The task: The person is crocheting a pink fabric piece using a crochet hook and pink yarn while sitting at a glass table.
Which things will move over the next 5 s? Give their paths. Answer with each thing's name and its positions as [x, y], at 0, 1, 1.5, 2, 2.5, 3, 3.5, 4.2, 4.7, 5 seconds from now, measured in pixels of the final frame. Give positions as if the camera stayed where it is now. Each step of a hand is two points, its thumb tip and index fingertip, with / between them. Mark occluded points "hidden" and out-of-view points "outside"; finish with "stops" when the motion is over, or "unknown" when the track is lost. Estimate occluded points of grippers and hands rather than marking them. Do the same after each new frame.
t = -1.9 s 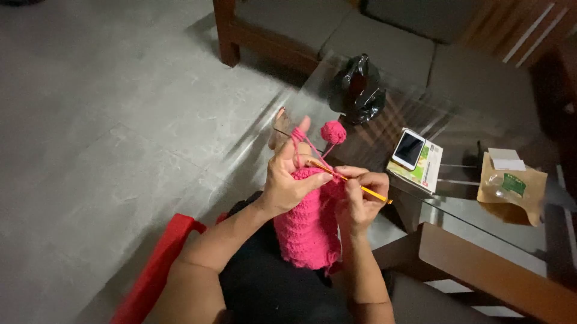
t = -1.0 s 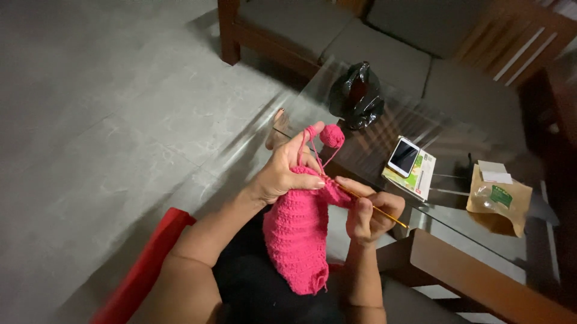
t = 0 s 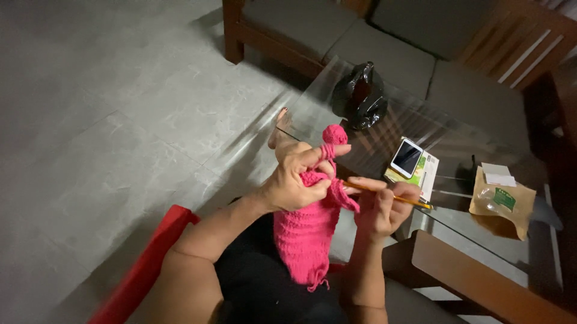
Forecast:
pink crocheted fabric piece: [307, 227] [295, 226] [318, 211] [305, 217] [293, 219] [291, 223] [285, 222] [316, 220] [302, 221] [305, 221]
orange-gold crochet hook: [383, 193] [379, 191] [361, 175] [341, 169] [369, 196] [374, 203] [364, 197] [384, 188] [386, 193] [380, 205]
left hand: [332, 185]/[345, 151] [330, 191]/[349, 169] [339, 182]/[332, 131] [334, 178]/[325, 133] [328, 192]/[328, 134] [325, 191]/[337, 154] [327, 196]/[348, 170] [341, 193]/[348, 160] [334, 187]/[340, 157] [334, 179]/[335, 152]
right hand: [390, 190]/[393, 195] [384, 185]/[388, 187] [373, 172]/[375, 179] [337, 181]/[348, 187] [366, 193]/[371, 197] [376, 197]/[375, 204] [379, 194]/[382, 200] [393, 184]/[398, 186] [392, 187]/[397, 193] [375, 195]/[375, 207]

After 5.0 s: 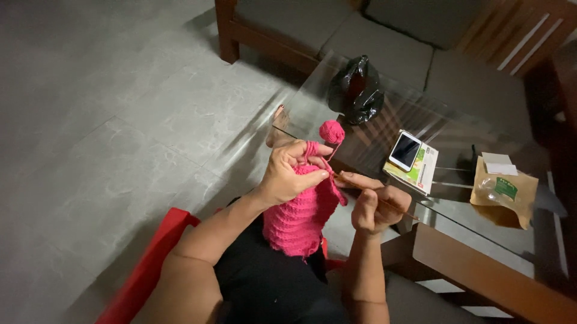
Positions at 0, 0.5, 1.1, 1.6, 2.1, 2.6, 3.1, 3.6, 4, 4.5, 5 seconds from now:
pink crocheted fabric piece: [301, 216] [300, 213] [300, 208] [299, 210] [308, 206] [308, 208] [307, 220] [312, 211] [306, 216] [303, 218] [299, 217]
orange-gold crochet hook: [376, 197] [341, 183] [352, 166] [334, 166] [344, 167] [350, 172] [340, 178] [351, 169] [360, 174] [369, 183] [371, 180]
left hand: [329, 173]/[329, 145] [322, 165]/[320, 141] [322, 170]/[319, 145] [321, 167]/[318, 140] [326, 172]/[319, 139] [330, 173]/[322, 139] [328, 176]/[309, 128] [335, 177]/[313, 130] [325, 172]/[310, 128] [322, 179]/[316, 134] [320, 186]/[332, 154]
right hand: [370, 187]/[372, 199] [338, 200]/[332, 178] [367, 160]/[365, 163] [352, 160]/[353, 166] [355, 165]/[359, 162] [353, 170]/[357, 167] [326, 173]/[333, 177] [355, 167]/[354, 164] [367, 173]/[362, 168] [376, 180]/[366, 176] [379, 179]/[373, 176]

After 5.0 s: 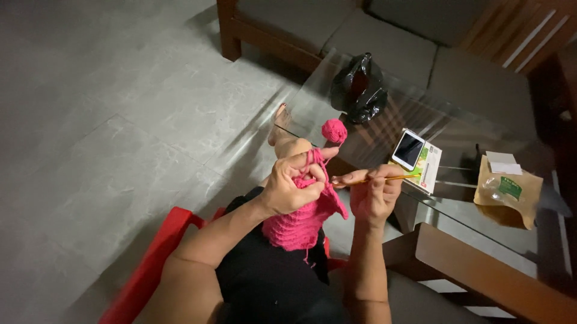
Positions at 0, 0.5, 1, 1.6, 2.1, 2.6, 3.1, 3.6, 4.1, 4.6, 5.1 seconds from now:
pink crocheted fabric piece: [301, 217] [314, 212] [316, 204] [302, 219] [297, 222] [303, 217] [289, 194] [319, 210] [316, 227] stops
orange-gold crochet hook: [373, 180] [351, 173] [334, 167] [353, 183] [357, 198] [358, 195] [362, 197] [360, 192] [352, 180] [361, 186] [363, 188]
left hand: [323, 186]/[334, 154] [336, 178]/[326, 134] [329, 167]/[318, 125] [330, 182]/[326, 129] [322, 183]/[325, 133] [326, 174]/[328, 144] [323, 178]/[336, 143] [342, 180]/[320, 120] [343, 179]/[331, 141] [346, 183]/[331, 126] [344, 182]/[338, 128]
right hand: [382, 179]/[375, 177] [357, 171]/[353, 168] [332, 175]/[337, 171] [346, 186]/[350, 178] [352, 204]/[348, 198] [354, 194]/[354, 189] [362, 200]/[364, 194] [357, 198]/[359, 194] [340, 186]/[343, 188] [355, 190]/[358, 187] [369, 195]/[370, 188]

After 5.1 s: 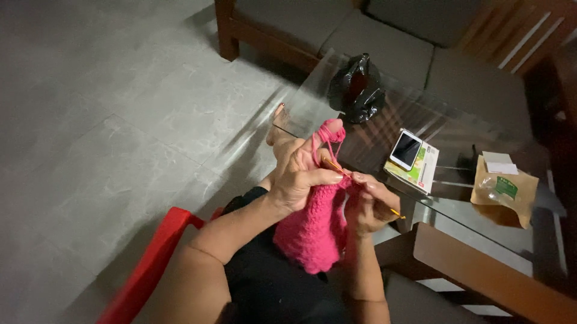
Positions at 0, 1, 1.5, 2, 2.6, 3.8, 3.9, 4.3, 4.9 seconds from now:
pink crocheted fabric piece: [313, 225] [312, 218] [294, 225] [298, 227] [305, 207] [354, 205] [359, 215] [380, 222] [360, 210]
orange-gold crochet hook: [362, 187] [375, 204] [374, 200] [386, 190] [357, 169] [412, 168] [420, 173] [445, 195] [404, 173]
left hand: [344, 181]/[337, 127] [339, 190]/[338, 135] [324, 191]/[347, 158] [333, 194]/[343, 165] [336, 176]/[334, 138] [282, 110]/[283, 105] [261, 105]/[263, 101] [281, 100]/[287, 98] [308, 100]/[323, 82]
right hand: [368, 195]/[369, 187] [371, 201]/[369, 196] [392, 201]/[382, 199] [393, 185]/[386, 185] [359, 160]/[355, 166] [411, 161]/[411, 166] [420, 166]/[423, 171] [454, 191]/[453, 192] [408, 171]/[412, 173]

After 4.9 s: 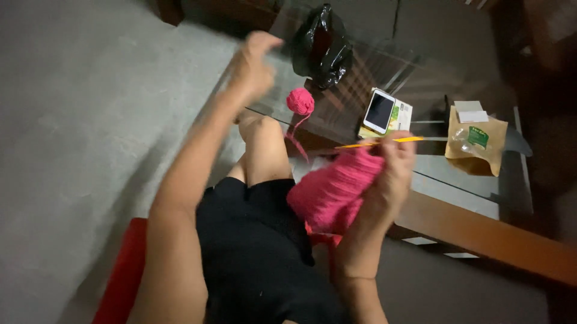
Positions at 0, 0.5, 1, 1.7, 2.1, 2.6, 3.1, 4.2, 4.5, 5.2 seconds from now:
pink crocheted fabric piece: [335, 190] [305, 196] [298, 194] [305, 201] [296, 200] [282, 204] [275, 203] [266, 200] [266, 203] [271, 193]
orange-gold crochet hook: [379, 143] [355, 143] [338, 144] [350, 152] [341, 144] [330, 171] [344, 143] [344, 167] [347, 165] [313, 185]
left hand: [265, 68]/[279, 43] [327, 168]/[329, 164] [221, 128]/[247, 83] [285, 180]/[272, 186] [309, 190]/[297, 107] [321, 173]/[305, 109] [302, 174]/[303, 122] [293, 179]/[306, 129] [294, 178]/[307, 130] [290, 153]/[293, 106]
right hand: [382, 141]/[387, 143] [364, 132]/[362, 138] [344, 133]/[344, 137] [360, 139]/[360, 143] [352, 134]/[350, 139] [323, 179]/[331, 172] [356, 136]/[351, 138] [344, 159]/[340, 167] [345, 158]/[338, 167] [295, 185]/[305, 176]

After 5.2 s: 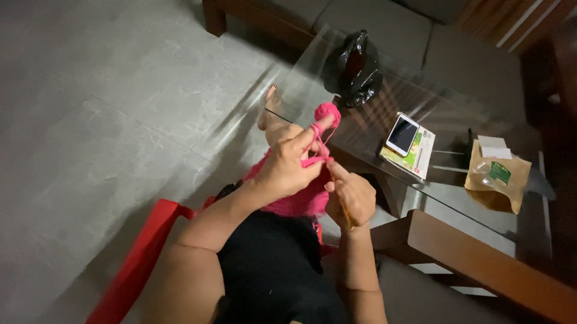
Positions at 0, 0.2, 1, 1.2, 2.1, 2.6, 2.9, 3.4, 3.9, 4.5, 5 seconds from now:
pink crocheted fabric piece: [298, 193] [298, 201] [282, 210] [282, 199] [310, 193] [307, 205] [313, 212] [317, 201] [316, 208] [304, 220] [288, 212]
orange-gold crochet hook: [339, 191] [345, 189] [360, 199] [355, 186] [361, 168] [362, 168] [379, 178] [367, 170] [370, 167] [336, 170] [376, 205]
left hand: [320, 160]/[330, 116] [330, 157]/[330, 110] [320, 170]/[333, 121] [315, 166]/[331, 124] [335, 165]/[344, 150] [314, 177]/[321, 173] [311, 165]/[285, 177] [301, 152]/[299, 179] [345, 175]/[328, 109] [337, 178]/[336, 125] [319, 188]/[330, 122]
right hand: [323, 188]/[332, 183] [331, 183]/[340, 183] [349, 202]/[345, 201] [363, 186]/[359, 202] [358, 167]/[369, 170] [372, 161]/[374, 162] [388, 171]/[386, 170] [376, 160]/[375, 162] [382, 165]/[382, 170] [329, 183]/[336, 186] [365, 193]/[364, 209]

